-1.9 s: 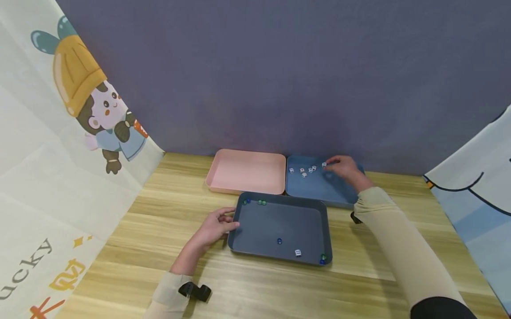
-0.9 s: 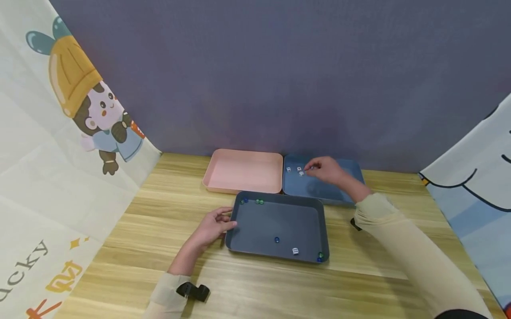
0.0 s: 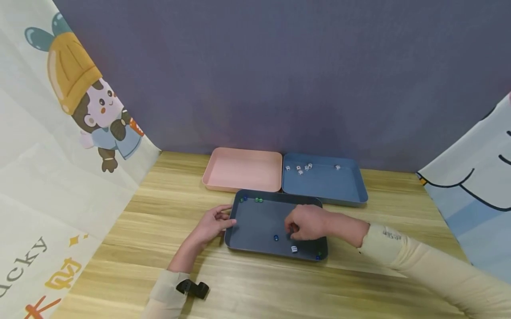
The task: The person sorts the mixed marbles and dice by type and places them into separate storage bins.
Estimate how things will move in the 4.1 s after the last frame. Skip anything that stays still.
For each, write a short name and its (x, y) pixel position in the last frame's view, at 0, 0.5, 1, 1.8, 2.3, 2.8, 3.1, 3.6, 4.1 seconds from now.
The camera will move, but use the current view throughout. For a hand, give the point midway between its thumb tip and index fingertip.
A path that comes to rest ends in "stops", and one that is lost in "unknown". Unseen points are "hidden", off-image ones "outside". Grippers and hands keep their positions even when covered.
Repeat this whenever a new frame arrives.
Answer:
white die: (294, 249) (294, 249) (293, 248) (292, 217) (305, 184) (312, 169) (315, 167) (315, 165) hidden
right hand: (293, 238) (295, 251) (295, 251) (296, 221) (310, 186) (316, 171) (318, 168) stops

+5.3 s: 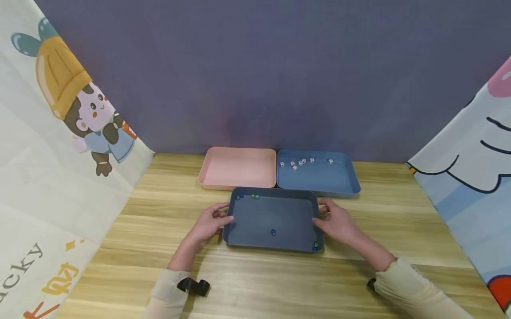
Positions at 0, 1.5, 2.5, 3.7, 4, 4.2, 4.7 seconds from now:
blue marble: (273, 232) (273, 232) (278, 228) (267, 173) (268, 162) stops
left hand: (233, 212) (278, 220) (281, 230) (270, 176) (270, 162) stops

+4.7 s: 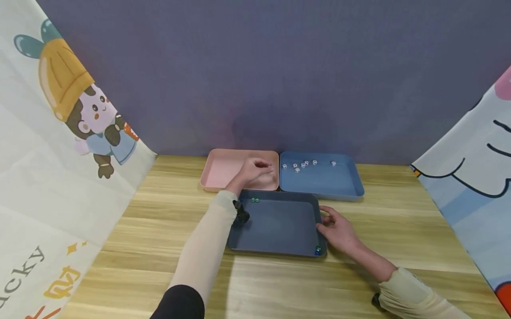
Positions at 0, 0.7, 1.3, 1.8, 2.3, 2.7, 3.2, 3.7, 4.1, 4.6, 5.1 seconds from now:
blue marble: (271, 167) (274, 187) (274, 187) (274, 187) (274, 187) (274, 187) (274, 187) (274, 187) (274, 187) (274, 187) hidden
green marble: (258, 200) (258, 200) (258, 200) hidden hidden hidden hidden hidden (270, 193) (270, 185) (271, 169)
left hand: (275, 167) (273, 171) (266, 186) (260, 199) (259, 201) (258, 201) (257, 198) (266, 202) (274, 197) (272, 187) (275, 170)

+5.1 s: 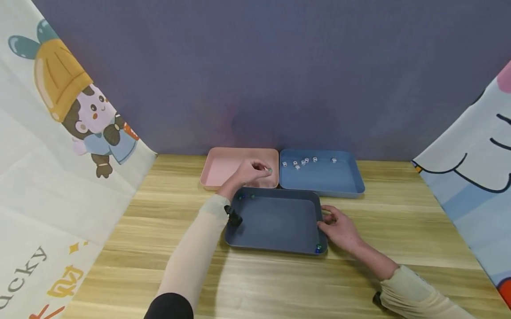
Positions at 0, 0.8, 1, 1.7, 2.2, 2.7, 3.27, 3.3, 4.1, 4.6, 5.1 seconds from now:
green marble: (269, 170) (265, 182) (265, 182) hidden hidden hidden hidden hidden hidden hidden hidden
green marble: (253, 197) (253, 197) (253, 197) hidden hidden hidden (272, 192) (272, 191) (273, 171) (273, 167) (267, 175)
left hand: (273, 172) (273, 169) (269, 176) (249, 192) (258, 193) (264, 199) (276, 194) (276, 193) (277, 171) (277, 168) (275, 166)

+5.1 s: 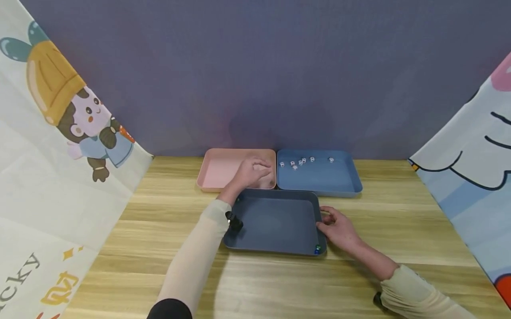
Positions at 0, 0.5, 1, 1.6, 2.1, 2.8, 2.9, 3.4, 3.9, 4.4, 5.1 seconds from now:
green marble: (265, 178) (258, 186) hidden hidden hidden hidden hidden hidden hidden hidden hidden
blue marble: (241, 198) (241, 198) (241, 198) hidden hidden (261, 190) (264, 186) (273, 169) (259, 157) stops
left hand: (273, 169) (259, 184) (242, 193) (245, 198) (245, 203) (263, 193) (266, 190) (276, 171) (275, 170) (264, 180) (239, 195)

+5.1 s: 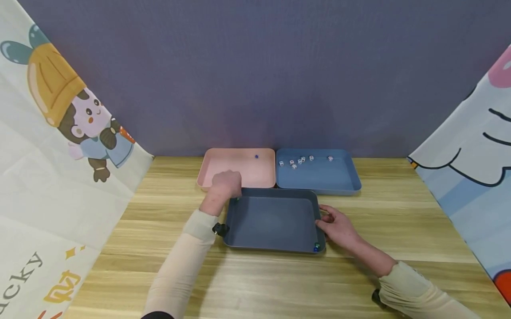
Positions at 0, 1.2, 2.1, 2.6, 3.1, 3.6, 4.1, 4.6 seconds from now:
green marble: (237, 199) hidden (269, 173) (271, 169) (261, 157) stops
left hand: (238, 194) (241, 200) (273, 176) (274, 172) (276, 172) (301, 202) (316, 241) (319, 248)

